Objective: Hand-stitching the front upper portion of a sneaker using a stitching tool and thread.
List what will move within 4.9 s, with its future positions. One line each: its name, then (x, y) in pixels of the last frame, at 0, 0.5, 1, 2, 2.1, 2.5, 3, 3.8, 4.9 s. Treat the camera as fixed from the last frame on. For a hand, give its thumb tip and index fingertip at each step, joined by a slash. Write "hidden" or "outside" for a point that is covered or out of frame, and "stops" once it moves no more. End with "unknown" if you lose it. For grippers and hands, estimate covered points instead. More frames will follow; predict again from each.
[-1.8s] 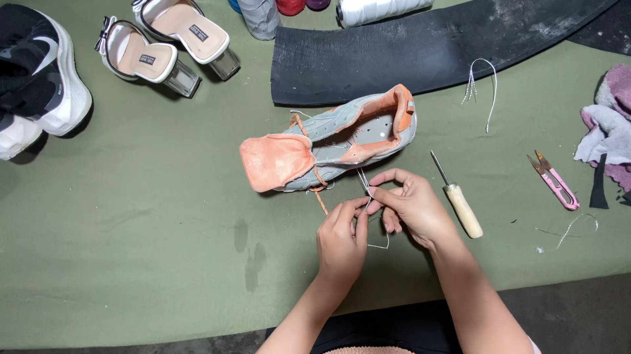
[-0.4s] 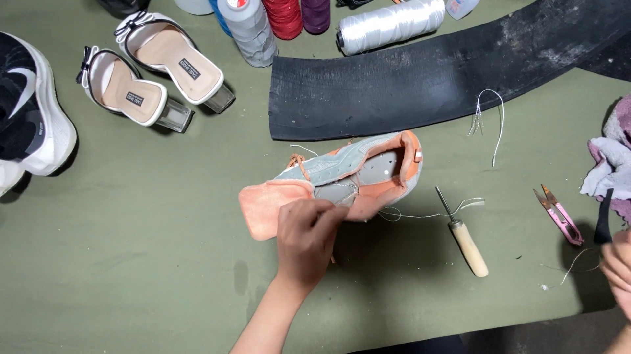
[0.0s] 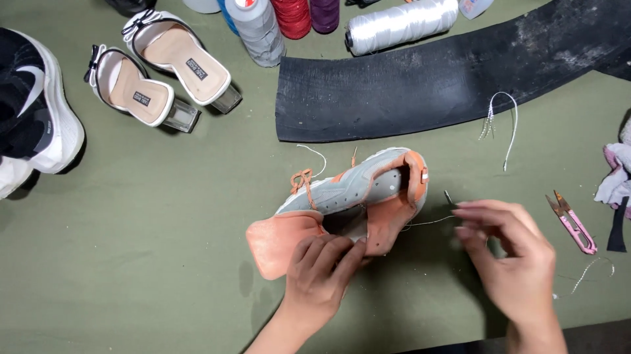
grey and orange sneaker: (343, 205) (346, 207) (350, 207) (343, 211) (341, 208) (339, 188) (319, 206) (336, 215) (335, 216)
white thread piece: (429, 221) (429, 221) (429, 221) (391, 112) (381, 117) (350, 167) (421, 225) hidden (392, 217)
left hand: (359, 255)/(360, 244) (364, 255)/(362, 253) (361, 259)/(362, 245) (353, 251)/(354, 257) (351, 222)/(354, 224) (355, 196)/(356, 198) (301, 203)/(306, 197) (323, 205)/(327, 208) (320, 199)/(327, 209)
right hand: (463, 227)/(460, 216) (372, 221)/(359, 209) (373, 212)/(359, 202) (393, 138)/(406, 139) (383, 137)/(392, 140) (443, 169)/(453, 162) (358, 258)/(368, 230) (365, 236)/(370, 234) (353, 231)/(354, 230)

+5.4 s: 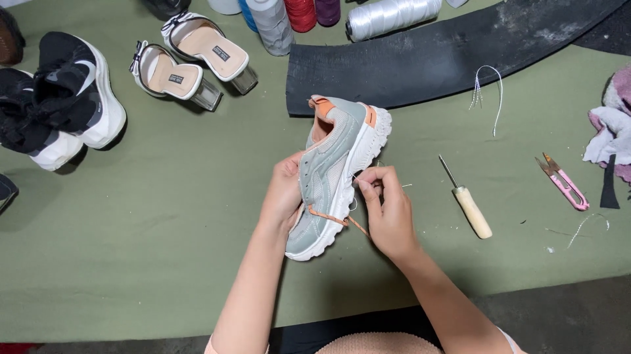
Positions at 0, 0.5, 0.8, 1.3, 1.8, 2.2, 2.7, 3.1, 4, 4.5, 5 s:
grey and orange sneaker: (334, 175) (331, 174) (299, 168) (285, 175) (289, 175) (340, 193) (352, 198) (362, 209) stops
white thread piece: (355, 194) (401, 186) (382, 189) (352, 193) (305, 189) (380, 180) (419, 188) (451, 168) (160, 181) (160, 181) (187, 171)
left hand: (319, 159)/(327, 161) (307, 160)/(320, 175) (306, 158)/(317, 164) (298, 150)/(309, 157) (301, 158)/(310, 165) (335, 169)/(341, 177) (331, 159)/(336, 180) (318, 160)/(334, 178) (223, 199)/(192, 171) (330, 237)/(327, 223) (191, 179)/(190, 182)
right hand: (365, 182)/(363, 184) (360, 185)/(355, 188) (337, 184)/(331, 185) (306, 195)/(304, 193) (330, 194)/(324, 198) (435, 151)/(431, 170) (458, 149)/(451, 167) (495, 159)/(482, 161) (447, 193)/(444, 173) (368, 217)/(371, 210) (439, 185)/(433, 176)

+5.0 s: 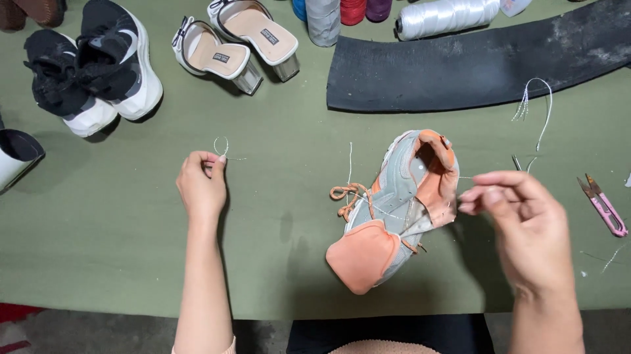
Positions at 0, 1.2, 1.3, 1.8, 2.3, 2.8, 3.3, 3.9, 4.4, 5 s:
white thread piece: (222, 150) (396, 166) (481, 214) (577, 201) (490, 181) (532, 194) (601, 182) (531, 134) (608, 196) outside
white thread piece: (350, 164) (350, 164) (350, 164) (350, 164) (355, 166) (341, 142) (223, 73) (290, 143) hidden hidden
left hand: (220, 159)/(219, 163) (361, 190)/(356, 193) (412, 229)/(406, 231) (332, 168)/(328, 170) (348, 170)/(344, 170) (338, 117)/(329, 125) (151, 45)/(154, 57) (313, 154)/(310, 147) (451, 264)/(458, 258) (408, 266)/(390, 231)
right hand: (486, 192)/(479, 182) (470, 228)/(469, 186) (431, 245)/(422, 198) (535, 184)/(518, 185) (490, 181)/(494, 184) (545, 184)/(546, 187) (622, 186)/(603, 184) (544, 121)/(542, 104) (427, 276)/(423, 267) outside

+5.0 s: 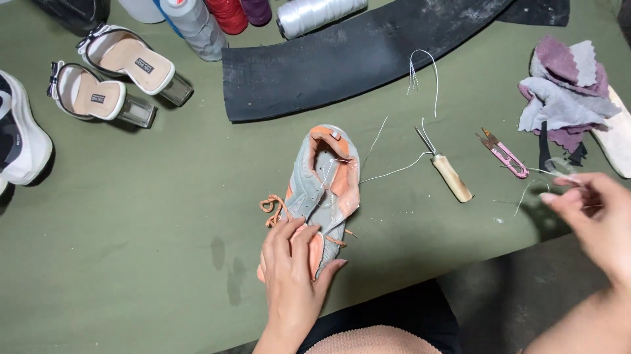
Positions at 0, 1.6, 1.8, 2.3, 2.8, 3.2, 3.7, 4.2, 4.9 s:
grey and orange sneaker: (317, 199) (302, 191) (302, 192) (298, 195) (299, 191) (293, 191) stops
white thread piece: (554, 173) hidden (427, 76) (457, 66) stops
white thread piece: (404, 167) (404, 167) (404, 167) (404, 167) (404, 167) (312, 163) (357, 159) (400, 156) (400, 156)
left hand: (341, 257)/(314, 228) (311, 239)/(292, 216) (315, 238)/(293, 216) (326, 243)/(296, 215) (310, 214)/(288, 195) (309, 214)/(289, 195) (306, 214)/(290, 199) (307, 211)/(290, 189) (307, 209)/(289, 193)

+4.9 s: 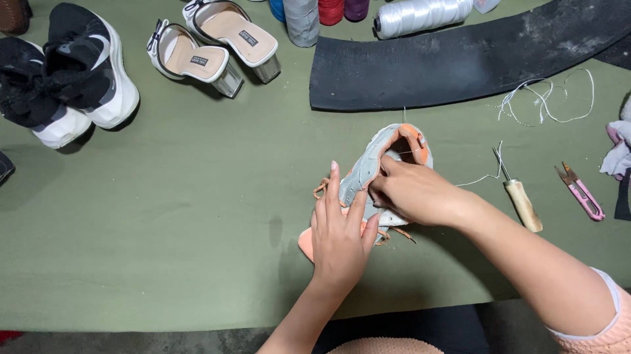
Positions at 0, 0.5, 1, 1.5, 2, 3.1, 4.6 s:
grey and orange sneaker: (375, 189) (382, 192) (378, 193) (384, 197) (375, 196) (335, 200) (342, 204)
white thread piece: (483, 178) (483, 181) (405, 176) (433, 186) hidden (406, 206) (390, 179)
left hand: (374, 210)/(362, 191) (382, 216)/(372, 194) (389, 223)/(391, 214) (407, 221)/(410, 220) (408, 219)/(401, 211) (323, 189)/(319, 184) (291, 181)/(307, 187)
right hand: (382, 202)/(382, 196) (413, 196)/(411, 187) (423, 152)/(413, 175) (447, 158)/(459, 184) (446, 148)/(438, 155) (408, 205)/(395, 222) (414, 119)/(404, 132)

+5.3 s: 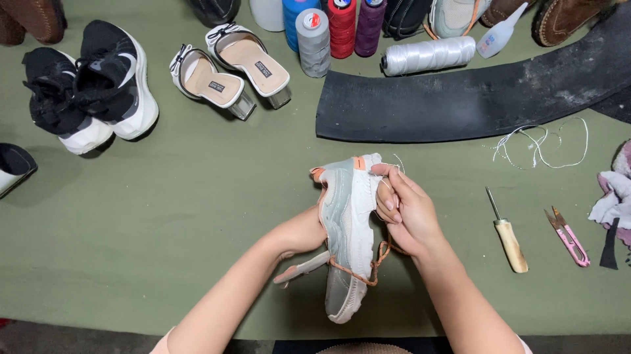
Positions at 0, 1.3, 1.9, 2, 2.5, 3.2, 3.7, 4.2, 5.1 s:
grey and orange sneaker: (348, 231) (380, 243) (346, 238) (341, 236) (341, 242) (339, 236) stops
white thread piece: (396, 164) (406, 223) (386, 227) (384, 224) (397, 178) (397, 178) (397, 178) (404, 203) (543, 141)
left hand: (341, 224)/(354, 215) (360, 238)/(366, 215) (318, 208)/(336, 204) (315, 207)/(332, 203) (318, 192)/(330, 185) (329, 193)/(335, 179) (246, 247)/(232, 223) (361, 290)/(325, 250) (359, 290)/(336, 263)
right hand: (392, 172)/(374, 170) (442, 194)/(430, 202) (410, 190)/(394, 200) (400, 188)/(384, 198) (327, 177)/(329, 194) (331, 159)/(327, 175) (448, 171)/(448, 152) (394, 220)/(395, 210) (543, 138)/(573, 131)

